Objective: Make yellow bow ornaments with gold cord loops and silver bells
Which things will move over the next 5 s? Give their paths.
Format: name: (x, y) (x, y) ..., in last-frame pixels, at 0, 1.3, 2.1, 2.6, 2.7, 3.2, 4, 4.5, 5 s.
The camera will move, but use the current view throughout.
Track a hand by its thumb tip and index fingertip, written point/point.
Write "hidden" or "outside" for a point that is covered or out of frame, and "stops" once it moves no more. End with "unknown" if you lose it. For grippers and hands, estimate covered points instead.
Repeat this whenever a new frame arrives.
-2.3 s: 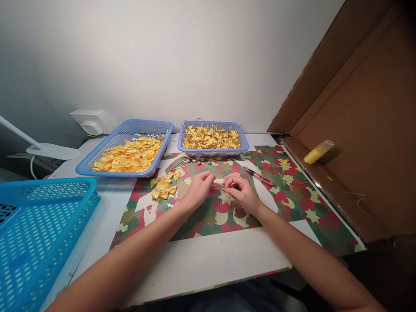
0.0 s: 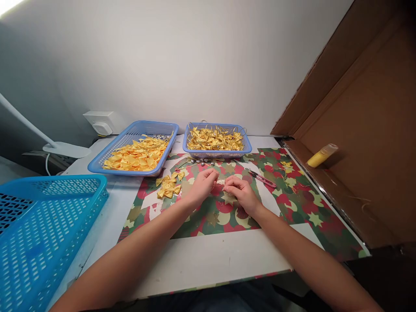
thin yellow-gold thread: (220, 184) (221, 183) (234, 182) (233, 182) (233, 182) (234, 183) (232, 182) stops
left hand: (219, 174)/(213, 181) (213, 171)/(211, 177) (240, 185)/(232, 194) (238, 185)/(225, 195) (237, 185)/(226, 194) (236, 186)/(228, 195) (234, 186)/(222, 194) (232, 186)/(219, 193) (235, 186)/(218, 193)
right hand: (224, 187)/(226, 193) (231, 186)/(231, 191) (236, 180)/(233, 182) (235, 181)/(231, 184) (235, 181)/(231, 184) (235, 181)/(233, 186) (234, 179)/(231, 184) stops

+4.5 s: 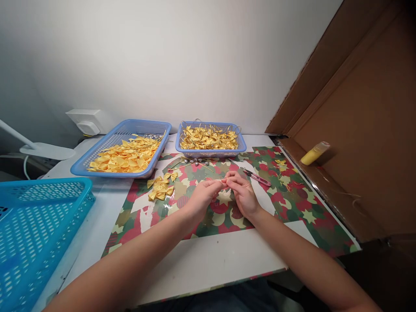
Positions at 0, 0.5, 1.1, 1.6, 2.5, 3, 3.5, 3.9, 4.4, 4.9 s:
left hand: (226, 186)/(213, 194) (229, 186)/(212, 193) (223, 183)/(219, 192) (225, 176)/(224, 182) (222, 174)/(218, 181) (222, 175)/(221, 186) (229, 188)/(225, 192) (227, 184)/(222, 190) (222, 182)/(216, 190) (222, 183)/(217, 192)

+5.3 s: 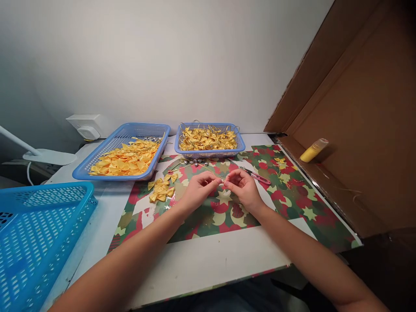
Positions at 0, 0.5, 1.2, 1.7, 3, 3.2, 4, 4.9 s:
left hand: (223, 180)/(219, 188) (224, 185)/(219, 193) (220, 186)/(215, 196) (222, 190)/(216, 198) (203, 176)/(195, 183) (204, 180)/(198, 186) (222, 179)/(224, 184) (217, 182)/(216, 187)
right hand: (223, 182)/(228, 179) (224, 182)/(229, 180) (226, 187)/(227, 188) (225, 186)/(226, 187) (233, 177)/(237, 174) (237, 174)/(242, 169) (228, 186)/(233, 183) (223, 188)/(215, 184)

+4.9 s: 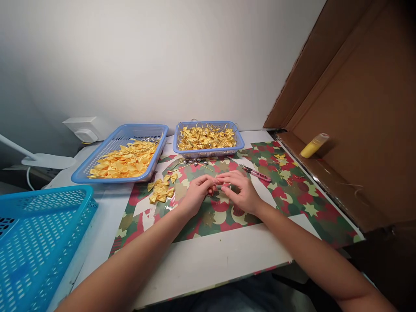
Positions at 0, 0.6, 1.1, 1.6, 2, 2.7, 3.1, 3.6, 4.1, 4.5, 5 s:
thin yellow-gold thread: (216, 184) (214, 184) (217, 187) (214, 189) (212, 193) (216, 184) (213, 184) (216, 185) (224, 182) (222, 183) (220, 182)
left hand: (216, 181)/(216, 186) (212, 184)/(212, 188) (216, 188)/(210, 195) (213, 172)/(212, 176) (211, 170)/(210, 173) (220, 176)/(216, 177) (210, 171)/(207, 172) (211, 174)/(208, 170) (228, 185)/(229, 194) (225, 184)/(228, 186) (224, 177)/(222, 181)
right hand: (223, 187)/(215, 183) (222, 189)/(211, 185) (219, 188)/(219, 191) (218, 192)/(221, 196) (217, 205)/(222, 206) (217, 191)/(215, 194) (222, 191)/(222, 197) (224, 188)/(223, 192) (226, 181)/(224, 183) (225, 182)/(224, 185) (222, 188)/(221, 191)

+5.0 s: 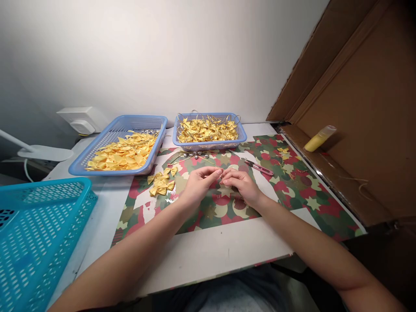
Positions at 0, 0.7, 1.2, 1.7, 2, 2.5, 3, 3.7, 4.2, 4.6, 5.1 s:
thin yellow-gold thread: (221, 175) (218, 176) (231, 179) (229, 178) (228, 178) (228, 179) (226, 178) (228, 179) (225, 176) (225, 178) (219, 174)
left hand: (225, 170)/(223, 174) (222, 168)/(219, 172) (233, 182)/(233, 183) (232, 180)/(230, 184) (232, 180)/(229, 187) (231, 179)/(230, 185) (228, 179)/(226, 187) (229, 184)/(227, 188) (227, 175)/(227, 177) (229, 175)/(225, 180) (221, 168)/(218, 172)
right hand: (223, 181)/(222, 184) (224, 182)/(223, 186) (232, 172)/(229, 172) (228, 174)/(226, 174) (228, 174)/(227, 175) (228, 174)/(227, 175) (227, 175)/(225, 176) (227, 175)/(226, 175) (226, 179)/(223, 181) (224, 182)/(221, 183) (222, 181)/(221, 185)

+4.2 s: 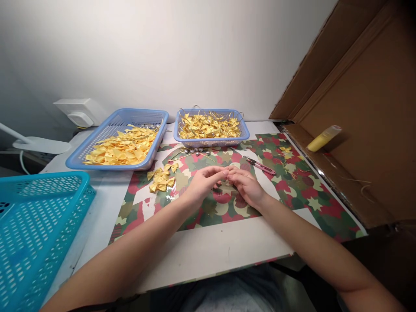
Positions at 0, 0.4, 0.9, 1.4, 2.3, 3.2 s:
thin yellow-gold thread: (228, 174) (227, 175) (220, 172) (212, 170) (218, 170) (219, 169)
pink thread snips: (261, 166) (261, 166) (261, 166) (261, 166) (257, 163) (244, 178)
left hand: (230, 172)/(229, 175) (232, 173)/(227, 177) (223, 165)/(220, 170) unknown
right hand: (228, 177)/(225, 179) (226, 179)/(223, 181) (224, 179)/(222, 183) (229, 176)/(226, 181) (254, 167)/(258, 164) (241, 177)/(237, 194)

